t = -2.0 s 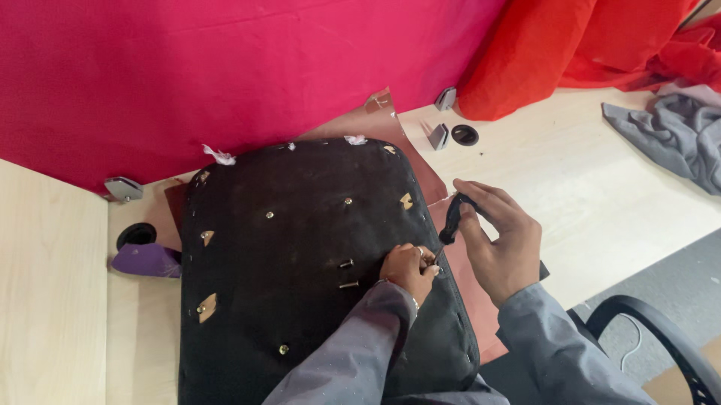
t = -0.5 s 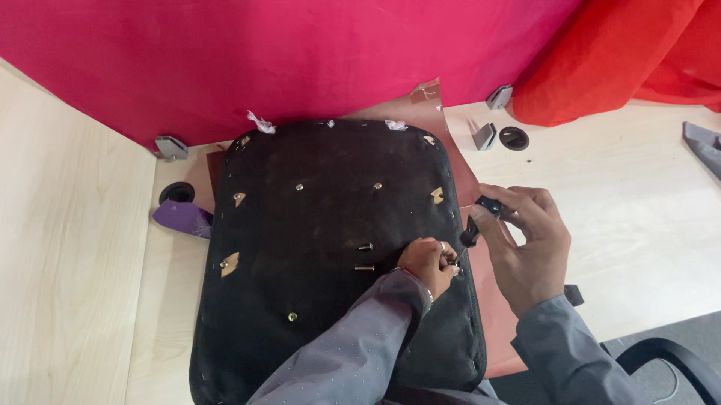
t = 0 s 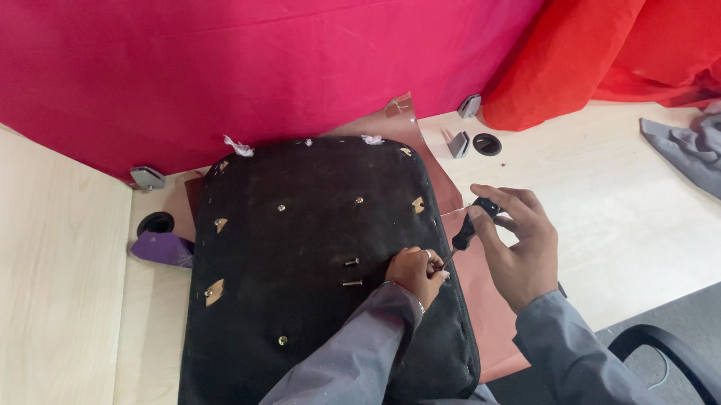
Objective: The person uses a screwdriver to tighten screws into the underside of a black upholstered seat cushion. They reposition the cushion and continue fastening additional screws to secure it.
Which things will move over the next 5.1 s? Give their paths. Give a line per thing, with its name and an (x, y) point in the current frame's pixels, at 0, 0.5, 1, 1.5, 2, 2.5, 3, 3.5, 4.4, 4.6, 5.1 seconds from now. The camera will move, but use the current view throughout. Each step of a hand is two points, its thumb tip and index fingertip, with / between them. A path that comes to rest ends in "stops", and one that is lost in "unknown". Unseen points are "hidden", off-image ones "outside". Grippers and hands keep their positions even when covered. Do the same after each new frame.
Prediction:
black-handled screwdriver: (467, 231) (457, 226) (462, 228) (460, 233) (466, 229) (450, 236) (466, 229) (461, 231) (465, 231) stops
right hand: (476, 212)/(475, 187) (465, 219)/(458, 181) (468, 214)/(467, 183) (469, 224)/(459, 194) (472, 217)/(472, 181) (458, 230)/(446, 208) (480, 216)/(470, 196) (472, 226)/(470, 203) (470, 224)/(471, 191) (483, 221)/(476, 190) (486, 215)/(474, 185)

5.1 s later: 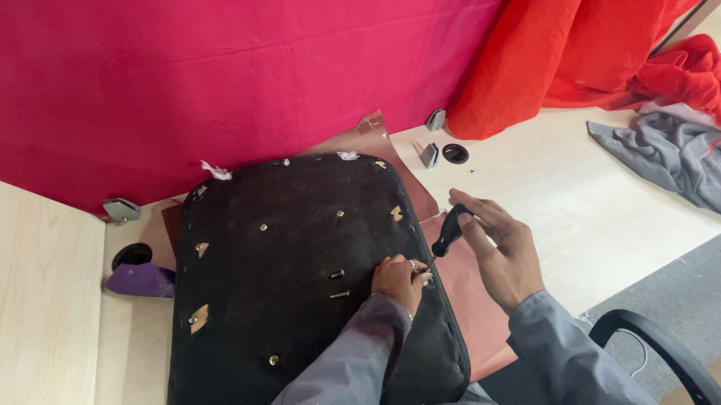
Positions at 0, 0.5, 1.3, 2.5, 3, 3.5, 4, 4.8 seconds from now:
right hand: (462, 219)/(450, 191) (455, 219)/(449, 195) (448, 219)/(440, 190) (445, 218)/(444, 200) (449, 218)/(445, 201) (442, 224)/(443, 199) (452, 219)/(446, 203) (450, 218)/(447, 196)

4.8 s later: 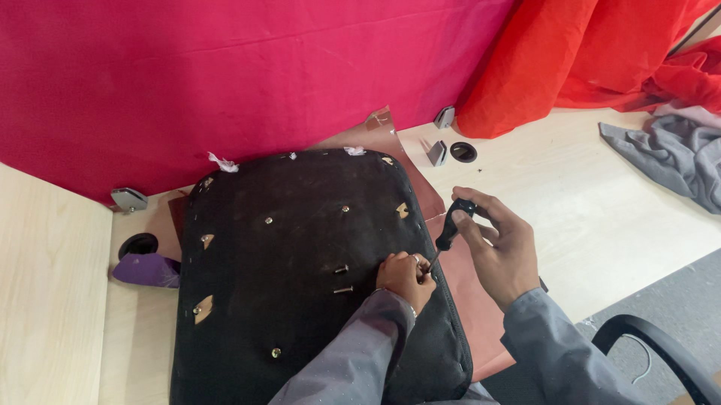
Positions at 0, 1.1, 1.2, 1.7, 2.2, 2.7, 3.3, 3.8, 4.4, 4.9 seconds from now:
right hand: (459, 216)/(457, 194) (441, 221)/(444, 198) (441, 222)/(450, 200) (445, 218)/(452, 199) (457, 217)/(460, 187) (449, 217)/(452, 187) (456, 220)/(456, 189) (464, 231)/(464, 198) (450, 231)/(460, 208) (467, 231)/(471, 208)

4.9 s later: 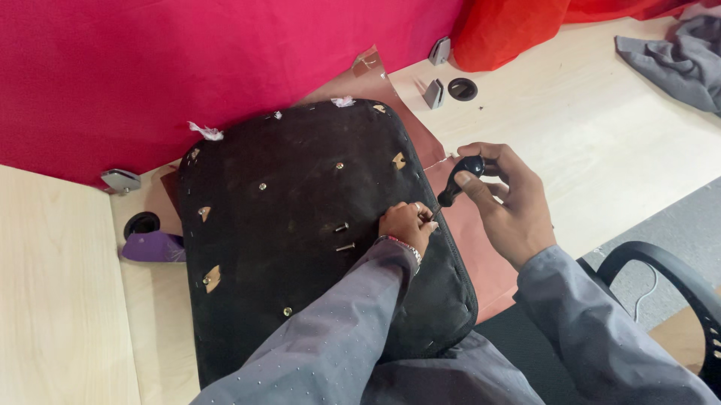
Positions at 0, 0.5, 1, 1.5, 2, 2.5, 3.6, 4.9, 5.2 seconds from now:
right hand: (459, 179)/(463, 154) (466, 176)/(459, 151) (470, 180)/(463, 147) (445, 174)/(444, 152) (441, 171)/(442, 161) (465, 173)/(461, 137) (449, 172)/(453, 146) (433, 180)/(469, 164) (440, 175)/(462, 154)

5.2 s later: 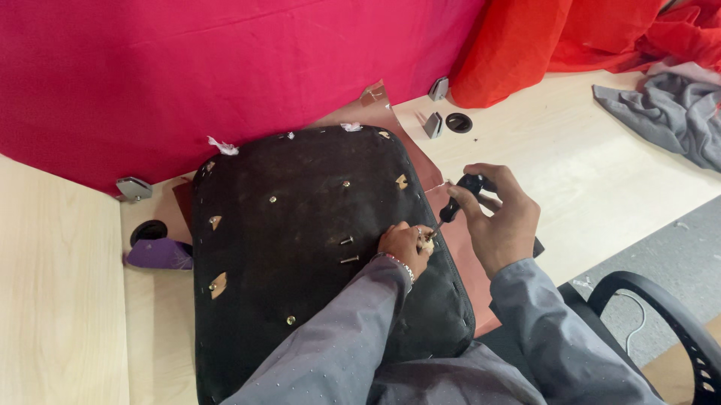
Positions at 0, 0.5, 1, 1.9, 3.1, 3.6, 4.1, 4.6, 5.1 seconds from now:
black-handled screwdriver: (454, 204) (450, 202) (446, 200) (452, 198) (458, 191) (462, 196) (464, 187) (463, 194) (446, 183)
left hand: (431, 249)/(431, 233) (430, 254)/(432, 235) (434, 253)/(432, 232) (463, 211)/(449, 200) (471, 202)/(461, 167) (478, 203)/(461, 172) (479, 196)/(465, 159) (482, 200)/(467, 167) (466, 188)/(447, 157)
right hand: (449, 190)/(469, 172) (455, 188)/(455, 166) (455, 187)/(452, 162) (456, 189)/(462, 167) (475, 184)/(477, 167) (462, 185)/(469, 172) (470, 176)/(473, 161) (480, 175)/(485, 149) (486, 171)/(487, 144)

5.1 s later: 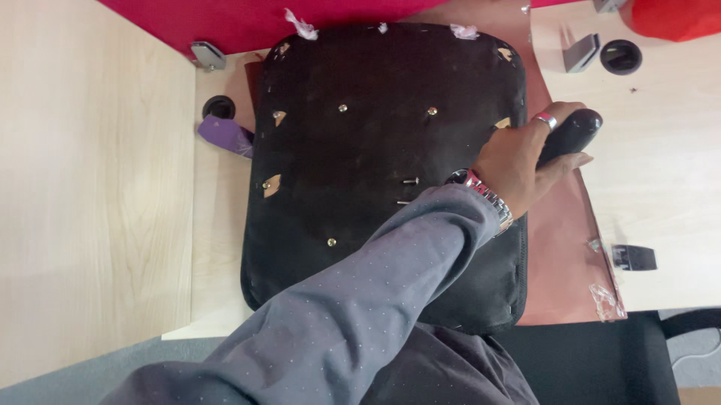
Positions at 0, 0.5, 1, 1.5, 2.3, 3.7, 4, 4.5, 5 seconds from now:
black-handled screwdriver: (561, 141) (571, 150) (560, 139) (562, 145) (543, 153) (565, 160) (567, 165) (564, 179) (555, 184)
short metal screw: (410, 181) (410, 181) (410, 181) (410, 181) (410, 181) (410, 181) (410, 181) (410, 181) (431, 153)
metal screw: hidden hidden hidden hidden hidden (516, 216) (513, 211) (492, 200) (492, 200)
left hand: (588, 157)/(581, 104) (593, 167)/(595, 118) (585, 152)/(560, 113) (572, 162)/(562, 129) (548, 170)/(539, 151) (537, 182)/(541, 139) (415, 157)/(418, 137) (409, 193)/(412, 173) (444, 157)/(443, 149)
right hand: (639, 144)/(665, 103) (630, 118)/(646, 71) (588, 147)/(578, 119) (582, 146)/(578, 112) (558, 152)/(562, 118) (598, 143)/(594, 109) (588, 155)/(604, 121) (574, 166)/(629, 149) (561, 173)/(615, 162)

